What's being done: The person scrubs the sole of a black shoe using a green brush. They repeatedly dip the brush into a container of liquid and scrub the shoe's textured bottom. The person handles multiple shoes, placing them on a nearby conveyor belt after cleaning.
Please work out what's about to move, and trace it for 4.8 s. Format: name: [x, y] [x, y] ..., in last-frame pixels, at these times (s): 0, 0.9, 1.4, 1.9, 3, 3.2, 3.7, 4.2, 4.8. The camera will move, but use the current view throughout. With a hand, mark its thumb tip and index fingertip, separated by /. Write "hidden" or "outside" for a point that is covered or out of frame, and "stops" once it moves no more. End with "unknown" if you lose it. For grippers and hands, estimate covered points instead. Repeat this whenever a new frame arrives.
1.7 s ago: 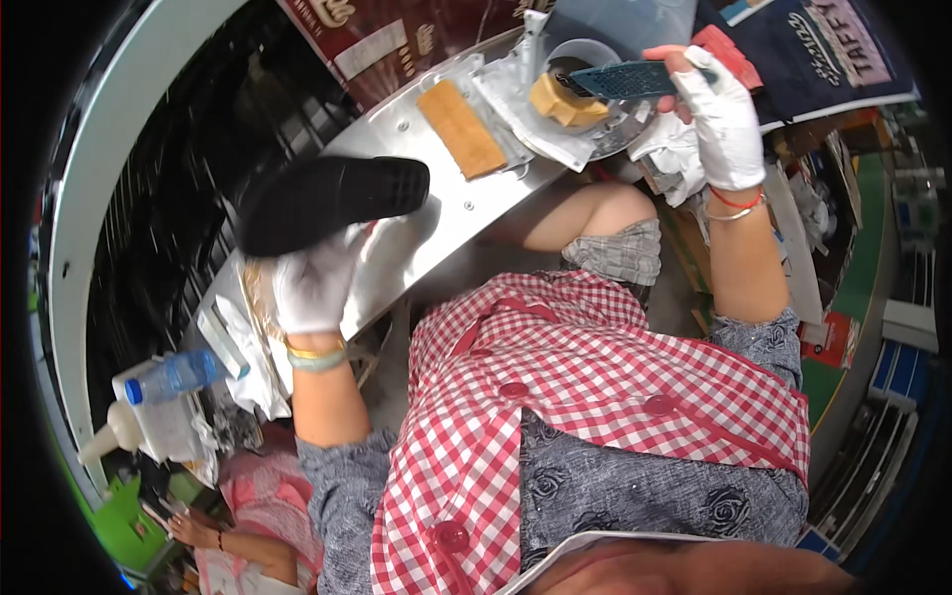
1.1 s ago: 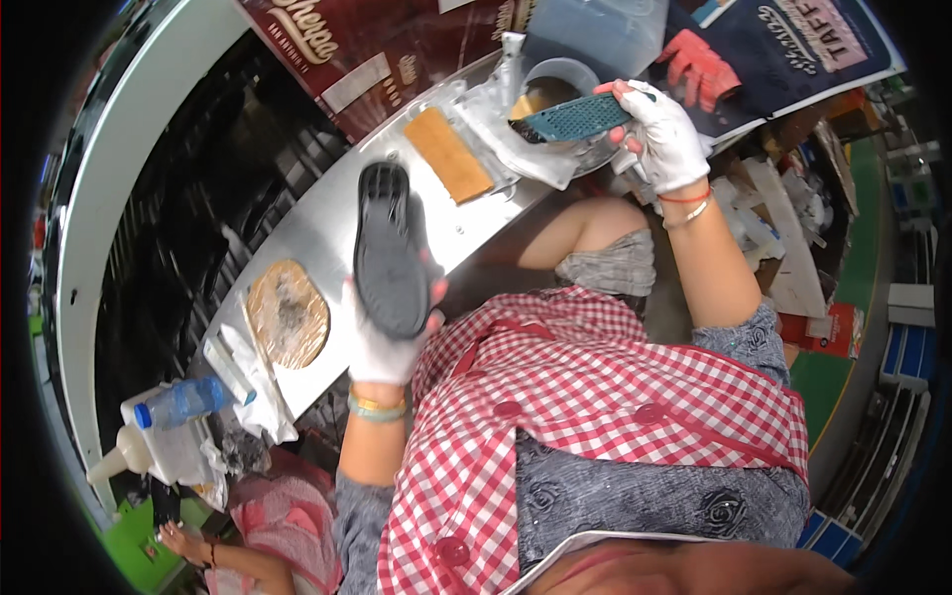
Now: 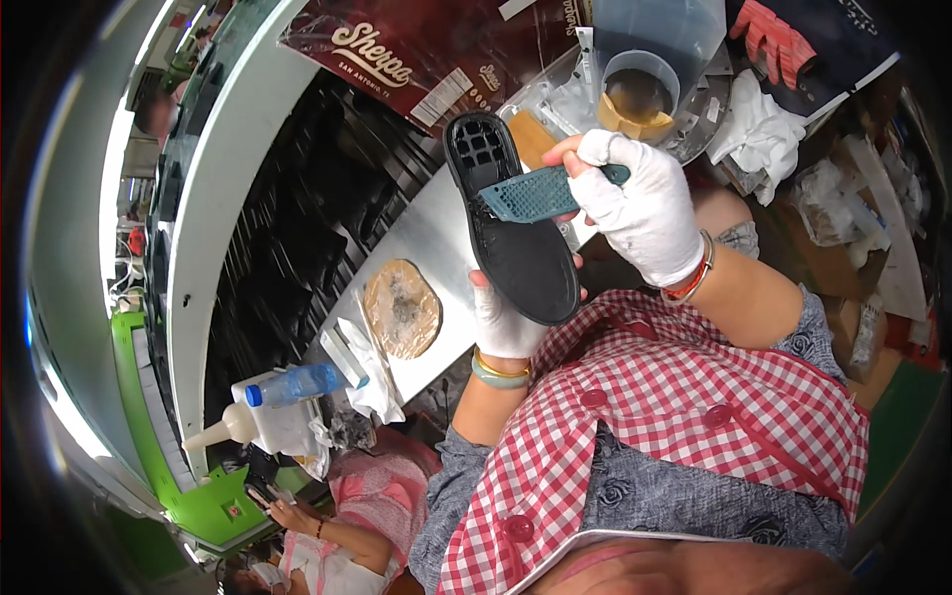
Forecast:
green brush: [535, 195] [547, 275] [499, 303] [466, 298] [480, 243] [470, 302] [544, 172] [591, 160] [613, 142]
black shoe sole: [509, 220] [515, 218] [525, 265] [495, 293] [491, 244] [495, 233] [500, 242] [487, 227] outside
left hand: [468, 274]/[527, 212] [451, 258]/[526, 221] [460, 258]/[520, 245] [452, 260]/[494, 257] [432, 253]/[486, 243] [433, 248]/[487, 232] [447, 278]/[521, 243] [432, 268]/[500, 226] [455, 104]/[452, 70]
right hand: [566, 161]/[550, 167] [562, 235]/[552, 249] [494, 273]/[500, 281] [453, 278]/[459, 281] [517, 232]/[502, 222] [518, 292]/[496, 292] [579, 137]/[559, 144] [661, 129]/[630, 133] [677, 159]/[656, 134]

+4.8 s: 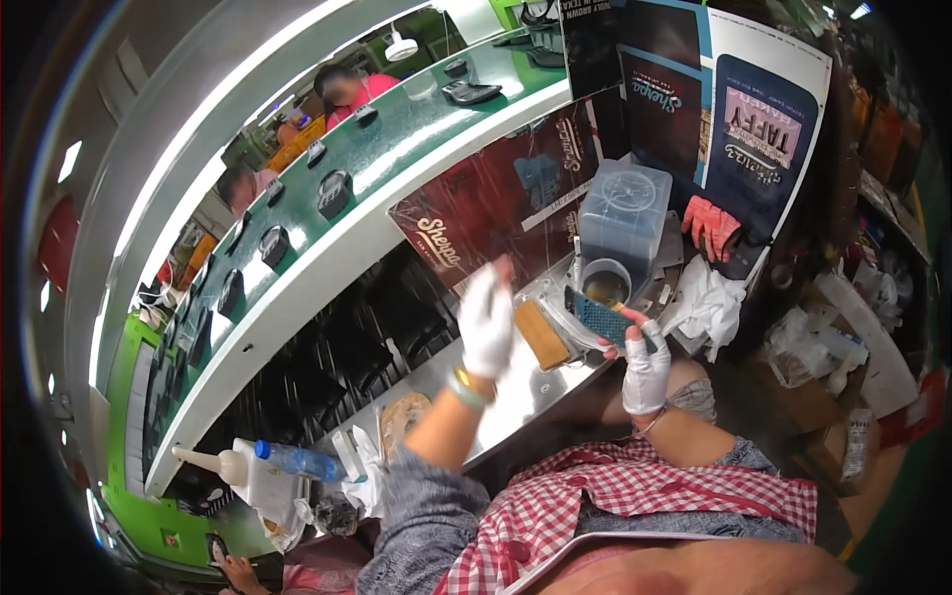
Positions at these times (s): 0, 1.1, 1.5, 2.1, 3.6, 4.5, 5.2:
green brush: [598, 317] [543, 352] [530, 352] [544, 349] [640, 283] [636, 284] [556, 345]
black shoe sole: [335, 192] [335, 192] [335, 192] [335, 192] [351, 205] [520, 368] [522, 364]
left hand: [506, 282]/[507, 259] [557, 403]/[551, 379] [558, 402]/[556, 381] [556, 406]/[555, 385] [345, 190]/[330, 174] [492, 384]/[522, 371] [470, 379]/[526, 365]
right hand: [637, 325]/[626, 311] [572, 364]/[564, 343] [561, 363]/[550, 343] [572, 354]/[564, 339] [665, 272]/[661, 268] [647, 263]/[644, 265] [578, 311]/[567, 319]

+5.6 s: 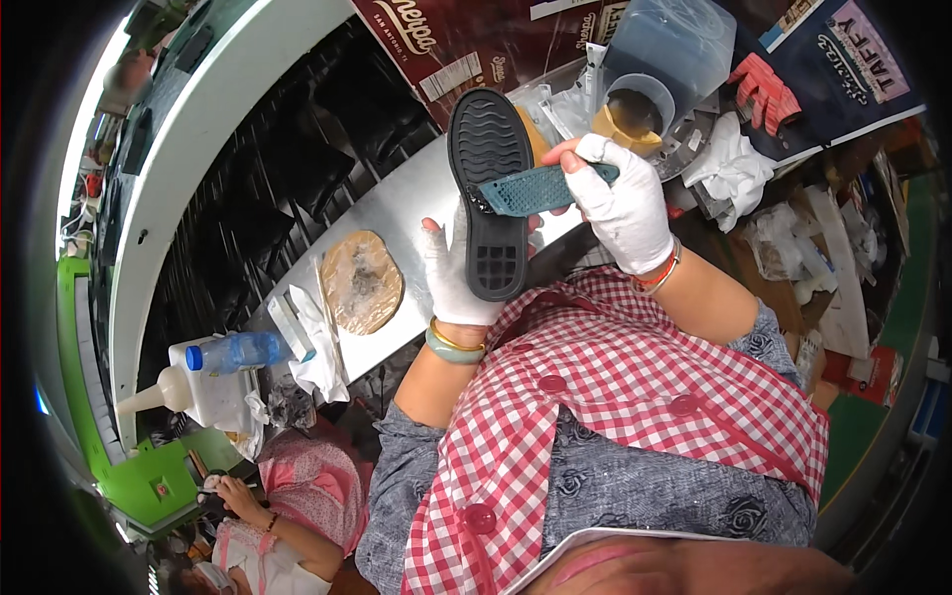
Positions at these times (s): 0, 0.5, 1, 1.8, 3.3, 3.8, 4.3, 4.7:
green brush: [533, 190] [520, 227] [524, 256] [521, 265] [660, 116] [622, 154] [532, 197] [535, 168]
black shoe sole: [494, 193] [482, 175] [521, 197] [548, 273] [497, 170] stops
left hand: [413, 221]/[498, 191] [409, 206]/[475, 163] [436, 201]/[512, 183] [470, 189]/[542, 216] [452, 204]/[496, 182] [459, 208]/[506, 186] [453, 217]/[509, 186] [463, 225]/[510, 189]
right hand: [562, 156]/[548, 166] [543, 200]/[537, 203] [543, 226]/[533, 234] [524, 223]/[522, 240] [676, 97]/[670, 97] [671, 130]/[653, 132] [566, 167]/[548, 174] [570, 147]/[552, 149]

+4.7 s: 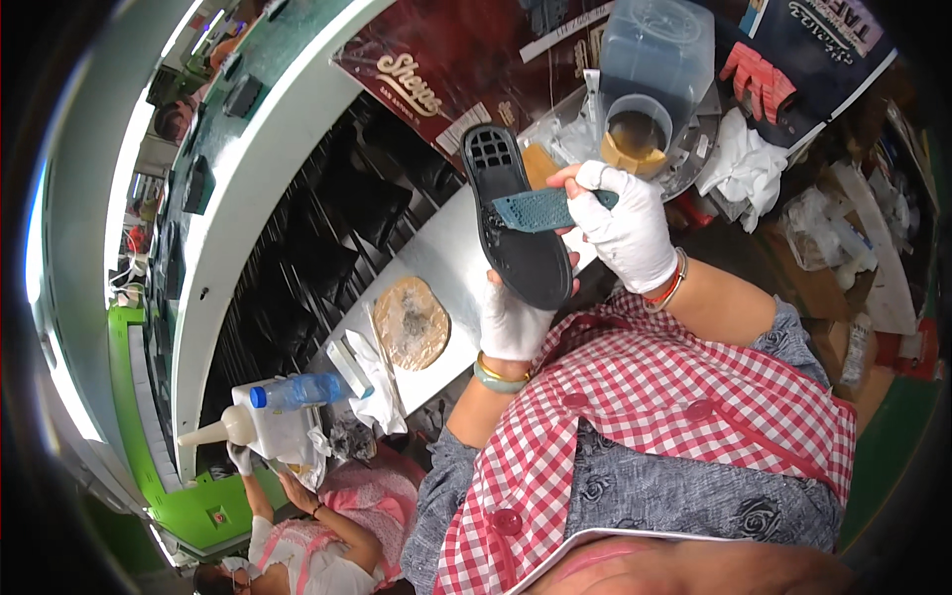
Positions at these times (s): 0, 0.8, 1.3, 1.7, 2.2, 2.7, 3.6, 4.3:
green brush: [540, 210] [541, 229] [545, 282] [541, 237] [523, 294] [467, 310] [480, 284] [554, 283]
black shoe sole: [512, 217] [516, 228] [520, 231] [521, 236] [521, 251] [502, 298] [487, 288] [492, 286]
left hand: [488, 267]/[530, 228] [489, 278]/[536, 239] [474, 268]/[529, 242] [469, 269]/[523, 244] [466, 274]/[517, 256] [460, 275]/[500, 279] [447, 248]/[477, 286] [444, 247]/[470, 289]
right hand: [568, 185]/[554, 189] [563, 192]/[551, 202] [556, 253]/[548, 262] [563, 204]/[553, 216] [532, 259]/[529, 269] [465, 282]/[471, 290] [474, 255]/[482, 266] [563, 251]/[561, 260]

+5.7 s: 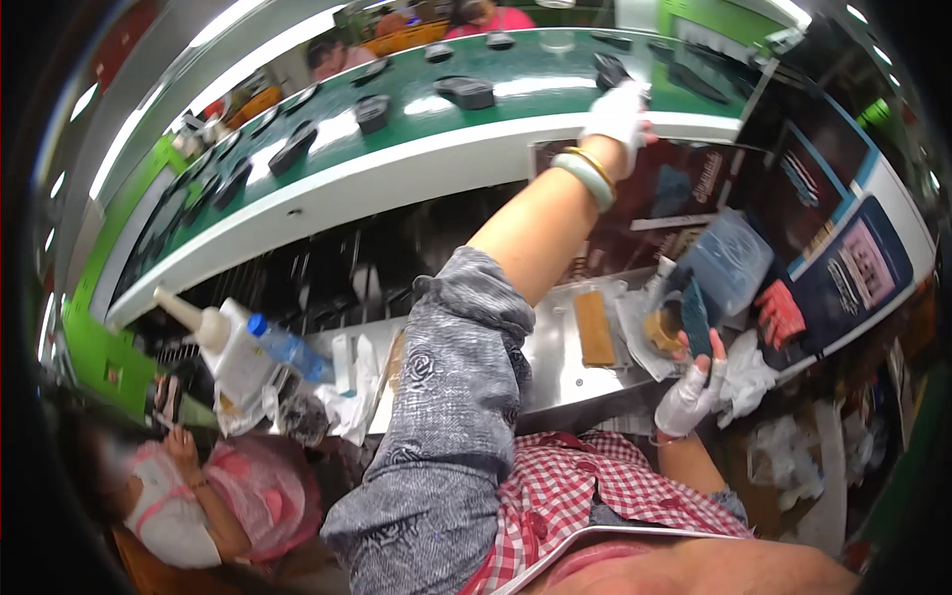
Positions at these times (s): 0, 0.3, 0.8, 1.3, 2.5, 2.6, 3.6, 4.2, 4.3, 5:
green brush: [695, 318] [671, 313] [636, 303] [641, 313] [711, 322] [705, 327] [672, 344] [617, 356] [613, 361] [598, 385]
black shoe sole: [613, 73] [635, 79] [635, 79] [635, 79] hidden hidden hidden hidden hidden hidden
black shoe sole: [464, 92] [464, 92] [464, 92] [509, 82] [544, 365] [547, 368] [587, 349] [589, 346] [586, 342] [599, 354]
left hand: [632, 87]/[633, 100] [549, 111]/[533, 100] [531, 102]/[516, 81] [523, 89]/[503, 86] [508, 373]/[526, 373] [514, 370]/[538, 374] [545, 340]/[584, 350] [537, 337]/[586, 343] [535, 335]/[582, 338] [544, 330]/[595, 344]
right hand: [708, 356]/[713, 331] [682, 347]/[687, 325] [652, 334]/[657, 307] [658, 342]/[660, 319] [726, 315]/[721, 313] [725, 312]/[718, 311] [709, 336]/[695, 335] [640, 341]/[629, 345] [634, 347]/[624, 352] [619, 370]/[610, 374]

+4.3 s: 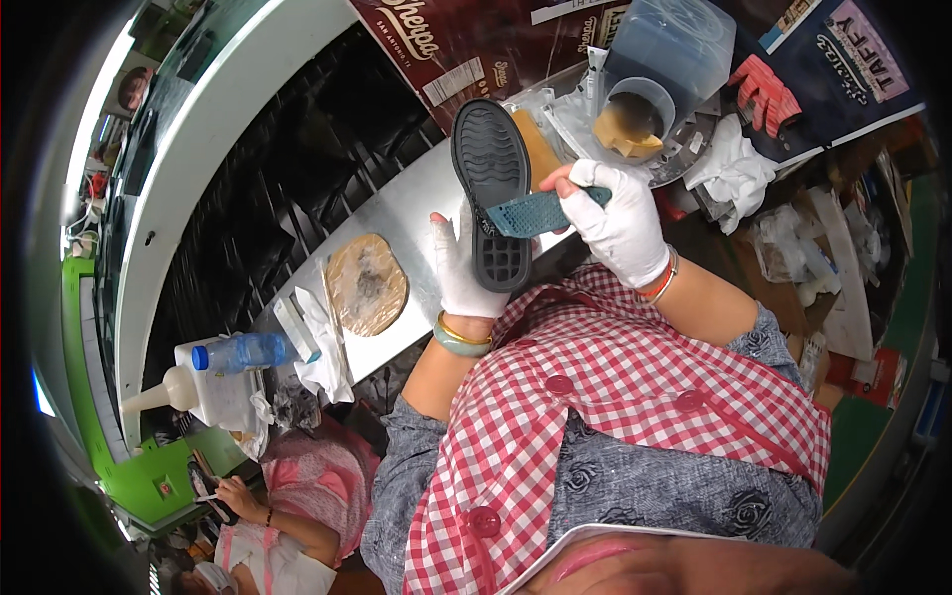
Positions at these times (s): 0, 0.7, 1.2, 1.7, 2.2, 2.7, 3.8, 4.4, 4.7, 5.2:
green brush: [534, 213] [524, 257] [506, 270] [540, 262] [665, 113] [658, 126] [537, 151] [539, 165] [527, 219] [496, 259]
black shoe sole: [494, 195] [520, 202] [535, 267] [532, 272] [435, 188] [478, 226] [502, 171] [505, 183] [496, 181] [506, 215]
left hand: [426, 217]/[494, 186] [438, 203]/[516, 187] [465, 193]/[543, 215] [467, 195]/[536, 238] [412, 214]/[429, 181] [438, 250]/[475, 233] [469, 223]/[512, 184] [467, 228]/[514, 196] [448, 220]/[505, 197] [436, 222]/[499, 217]
right hand: [556, 182]/[547, 192] [544, 226]/[536, 233] [502, 232]/[501, 245] [544, 226]/[543, 238] [692, 92]/[678, 94] [688, 106]/[674, 110] [574, 128]/[552, 131] [569, 133]/[550, 143] [557, 187]/[540, 197] [503, 225]/[497, 237]

